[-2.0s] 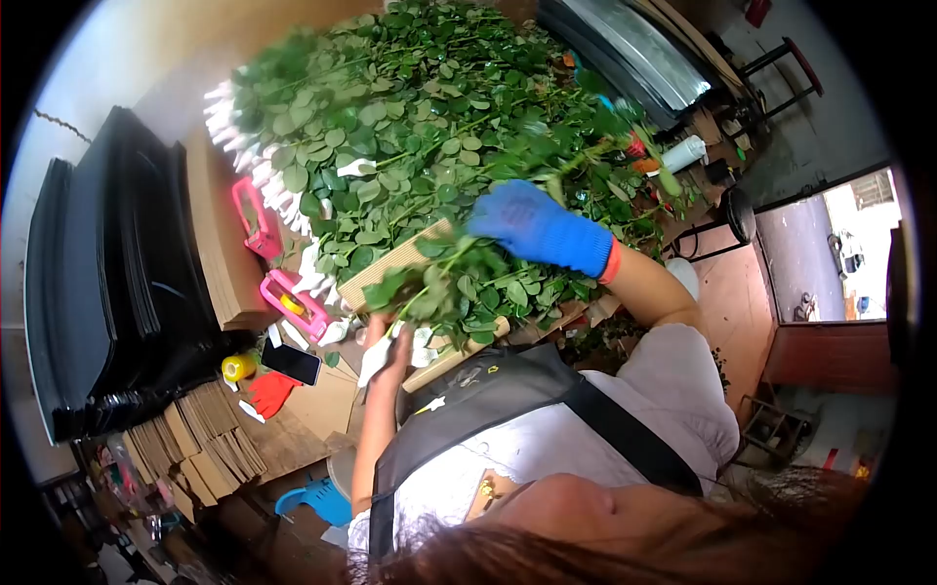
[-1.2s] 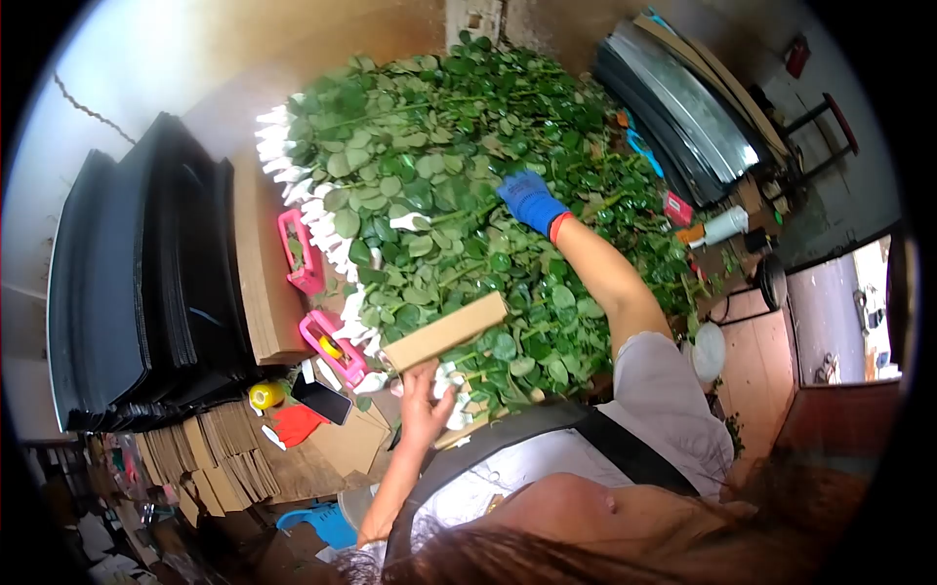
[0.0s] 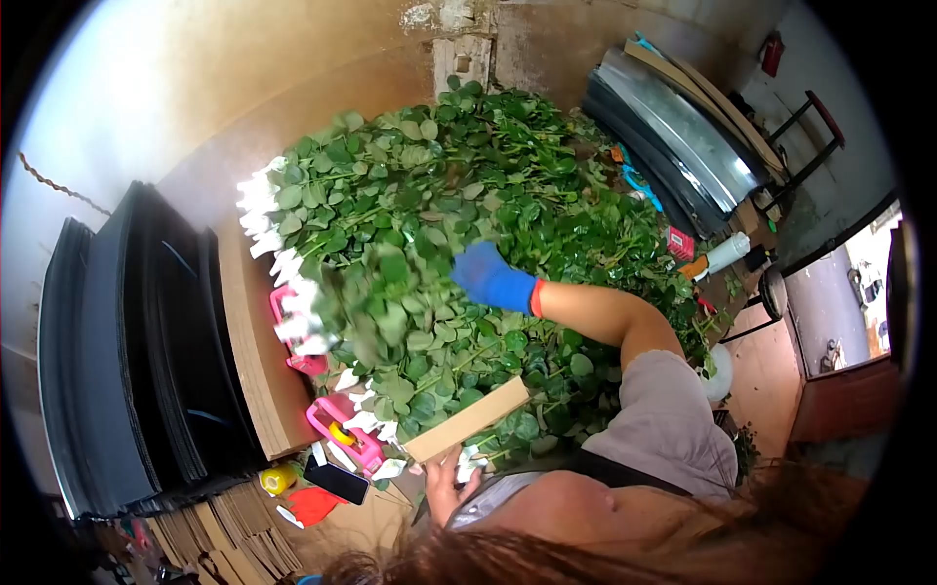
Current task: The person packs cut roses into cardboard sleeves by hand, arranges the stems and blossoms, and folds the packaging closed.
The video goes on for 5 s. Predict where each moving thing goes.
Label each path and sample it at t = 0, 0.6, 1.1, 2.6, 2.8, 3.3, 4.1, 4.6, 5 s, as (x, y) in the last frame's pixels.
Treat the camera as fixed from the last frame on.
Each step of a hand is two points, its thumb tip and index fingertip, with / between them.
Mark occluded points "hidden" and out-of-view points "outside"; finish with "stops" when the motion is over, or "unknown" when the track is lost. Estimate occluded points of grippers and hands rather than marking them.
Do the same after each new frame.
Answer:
long-stemmed rose: hidden hidden (452, 195) (480, 250) (480, 250) (480, 250) hidden hidden hidden
long-stemmed rose: hidden hidden hidden (410, 178) (404, 189) (593, 382) (501, 435) (488, 435) (480, 432)
white mesh bud sleeve: hidden hidden hidden hidden (257, 253) (432, 482) (450, 456) (425, 490) hidden
left hand: (482, 470)/(460, 443) (479, 469)/(459, 447) (483, 474)/(462, 447) (480, 468)/(460, 445) (481, 471)/(459, 446) (473, 474)/(457, 457) (474, 464)/(454, 449) (409, 497)/(411, 486) (441, 459)/(443, 470)
right hand: (472, 282)/(466, 272) (418, 183)/(412, 165) (469, 198)/(449, 182) (423, 173)/(409, 162) (404, 187)/(398, 183) (606, 378)/(591, 372) (490, 436)/(492, 426) stops

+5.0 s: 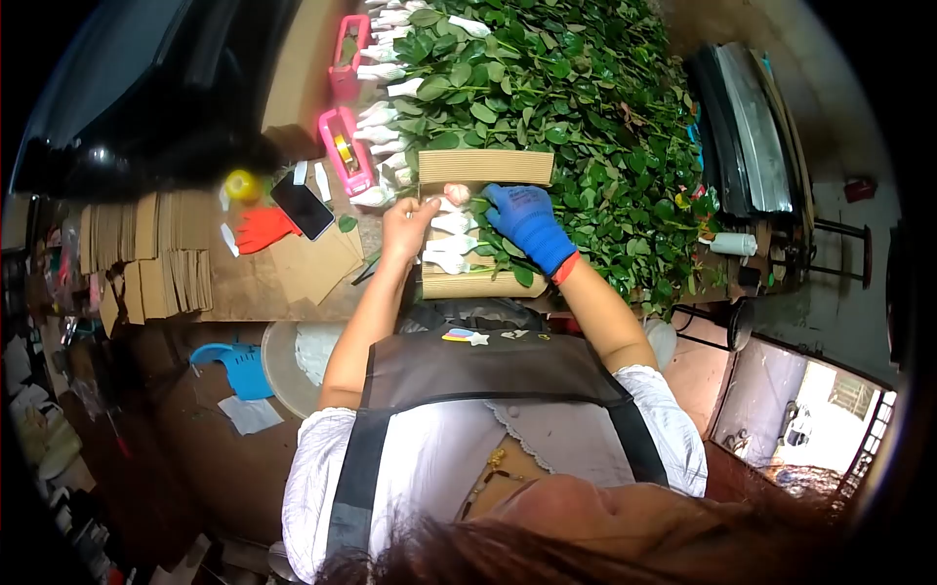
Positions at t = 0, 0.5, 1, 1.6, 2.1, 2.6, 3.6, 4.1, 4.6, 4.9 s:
white mesh bud sleeve: (451, 244) (451, 244) (451, 244) (451, 244) (426, 254) (340, 320) hidden hidden hidden hidden
left hand: (437, 201)/(431, 215) (436, 227)/(423, 228) (415, 222)/(414, 239) (422, 228)/(419, 238) (440, 244)/(430, 259) (348, 320)/(337, 320) (430, 256)/(434, 204) (456, 269)/(434, 200) stops
right hand: (488, 213)/(491, 197) (486, 226)/(486, 197) (491, 212)/(488, 204) (481, 242)/(488, 236) (472, 268)/(478, 255) (484, 261)/(487, 257) (486, 262)/(485, 259) (482, 266)/(481, 256) (472, 268)/(475, 248) (467, 272)/(487, 255)

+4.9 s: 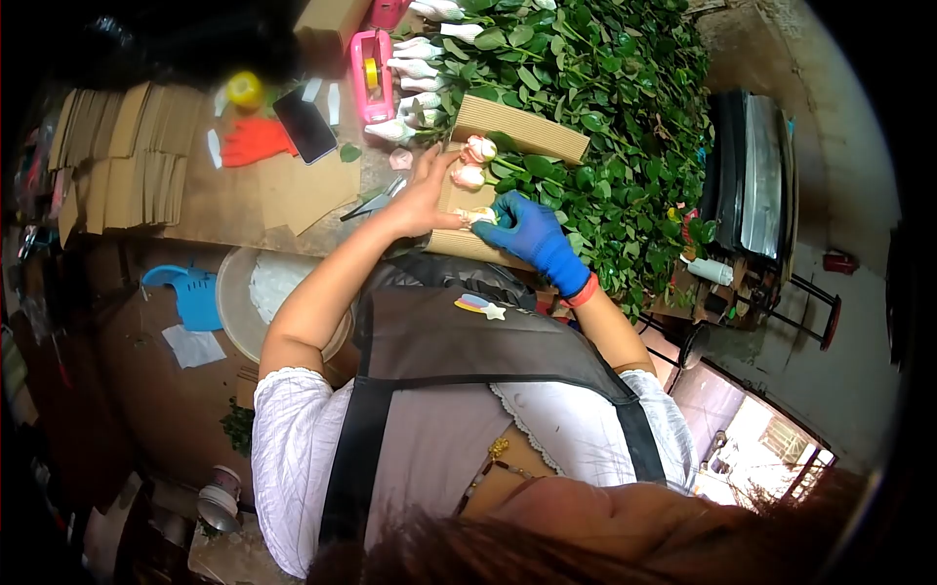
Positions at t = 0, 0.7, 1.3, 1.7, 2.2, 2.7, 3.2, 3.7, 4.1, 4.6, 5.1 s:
long-stemmed rose: hidden hidden hidden hidden hidden hidden hidden hidden hidden (586, 73) (651, 75)
left hand: (462, 224)/(458, 151) (468, 225)/(453, 154) (465, 226)/(466, 185) (468, 212)/(461, 183) (473, 193)/(462, 171) (474, 188)/(451, 151) (466, 174)/(456, 161) (476, 173)/(467, 165) stops
right hand: (479, 231)/(500, 219) (548, 245)/(549, 215) (488, 211)/(493, 208) (491, 188)/(497, 178) (495, 194)/(496, 191) (501, 167)/(503, 164) (492, 174)/(494, 175) (614, 187)/(615, 176) (584, 149)/(585, 128) (607, 78)/(604, 70) (707, 107)/(710, 88)

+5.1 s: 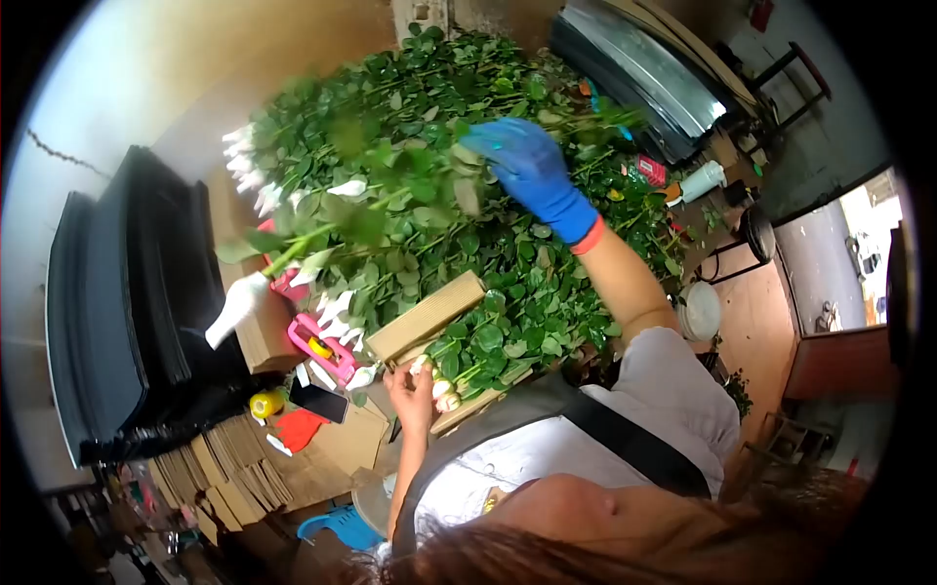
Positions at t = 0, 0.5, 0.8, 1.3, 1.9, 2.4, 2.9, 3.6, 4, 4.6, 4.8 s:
long-stemmed rose: (439, 178) (589, 272) (476, 207) (442, 217) hidden hidden hidden hidden hidden hidden hidden
long-stemmed rose: hidden hidden hidden (355, 139) (388, 211) (413, 221) hidden hidden hidden hidden hidden
long-stemmed rose: hidden hidden hidden hidden hidden (353, 143) (377, 143) (389, 160) hidden hidden hidden
long-stemmed rose: hidden hidden hidden hidden hidden hidden hidden hidden (314, 183) (510, 251) (592, 311)
white mesh bud sleeve: hidden hidden hidden hidden hidden hidden hidden hidden (217, 246) (415, 379) (531, 441)
right hand: (489, 150)/(467, 138) (622, 230)/(604, 202) (539, 181)/(516, 164) (353, 141)/(346, 135) (390, 200)/(370, 201) (354, 145)/(350, 141) (389, 136)/(380, 128) (395, 160)/(385, 152) (309, 191)/(306, 187) (526, 216)/(511, 204) (599, 260)/(579, 238)

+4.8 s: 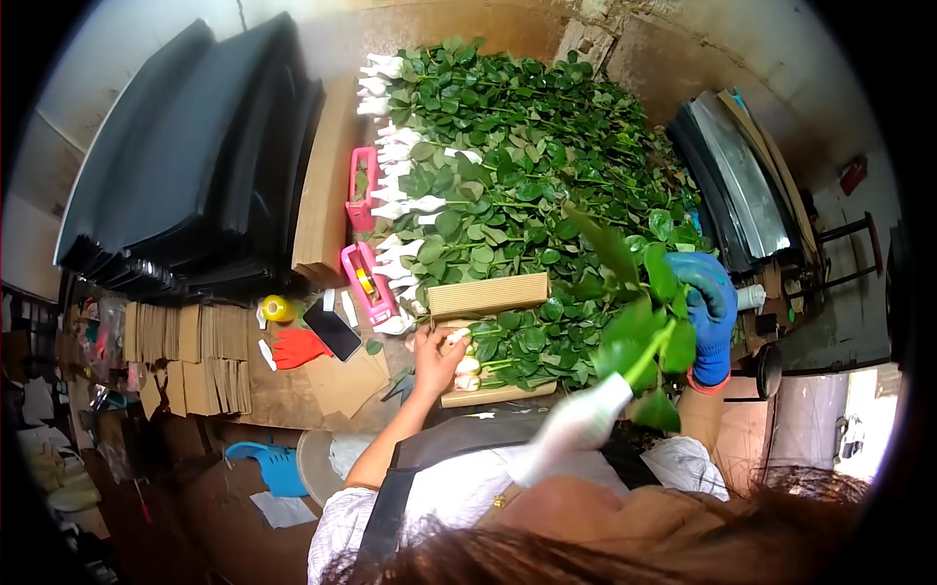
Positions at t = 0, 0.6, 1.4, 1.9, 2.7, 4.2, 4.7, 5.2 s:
flat cardboard insert: (348, 382) (348, 382) (348, 382) (348, 382) (348, 382) (349, 377) (495, 348) (481, 348)
long-stemmed rose: (666, 329) (646, 386) (495, 324) (487, 320) hidden hidden hidden hidden
white mesh bud sleeve: (574, 424) (609, 518) (592, 528) (592, 528) (592, 528) hidden hidden hidden
left hand: (465, 343)/(453, 333) (465, 341)/(453, 332) (466, 339)/(453, 331) (466, 342)/(453, 332) (471, 341)/(453, 329) (470, 340)/(456, 329) (449, 345)/(442, 333) (478, 382)/(475, 324)
right hand: (689, 290)/(676, 271) (652, 335)/(646, 316) (481, 339)/(474, 318) (482, 339)/(466, 317) (361, 394)/(347, 383) (357, 371)/(358, 367) (501, 350)/(511, 359) (491, 355)/(505, 353)

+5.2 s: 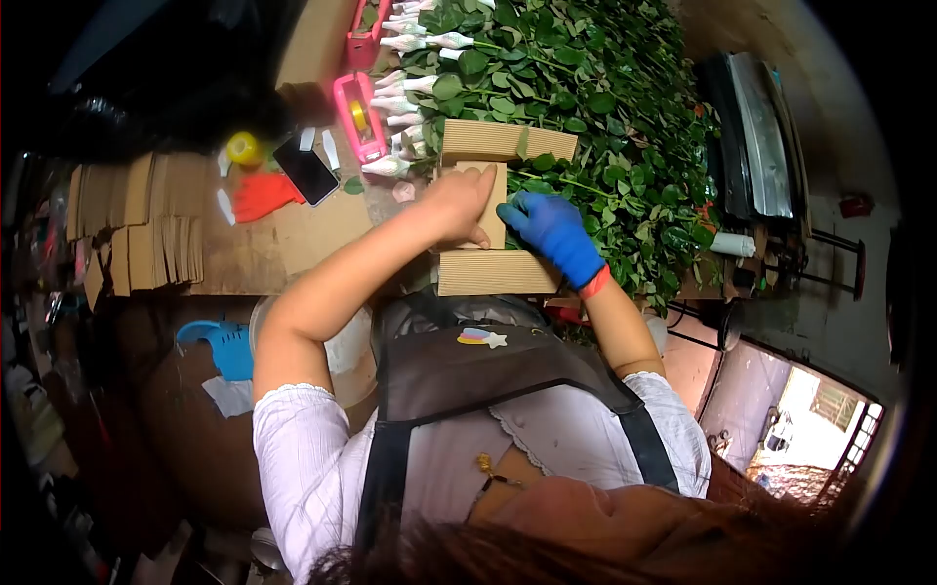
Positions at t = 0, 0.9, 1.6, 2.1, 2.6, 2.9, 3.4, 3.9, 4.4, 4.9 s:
corrugated cardboard sleeve: (505, 212) (504, 205) (506, 207) (490, 204) (483, 202) stops
flat cardboard insert: (488, 205) (491, 177) hidden hidden hidden hidden hidden hidden hidden hidden
metal stapler: (386, 243) (386, 243) (390, 238) (394, 233) (409, 204) (427, 200) (414, 197) hidden hidden hidden
left hand: (483, 241)/(490, 174) (481, 187)/(481, 167) (484, 233)/(496, 219) (425, 238)/(413, 219) (403, 253)/(395, 222) (397, 242)/(401, 207) (386, 242)/(385, 220) (400, 243)/(397, 234) (392, 172)/(391, 163) (400, 155)/(399, 146)
right hand: (504, 211)/(517, 214) (510, 204)/(511, 185) (514, 165)/(504, 143) (514, 224)/(497, 197) stops

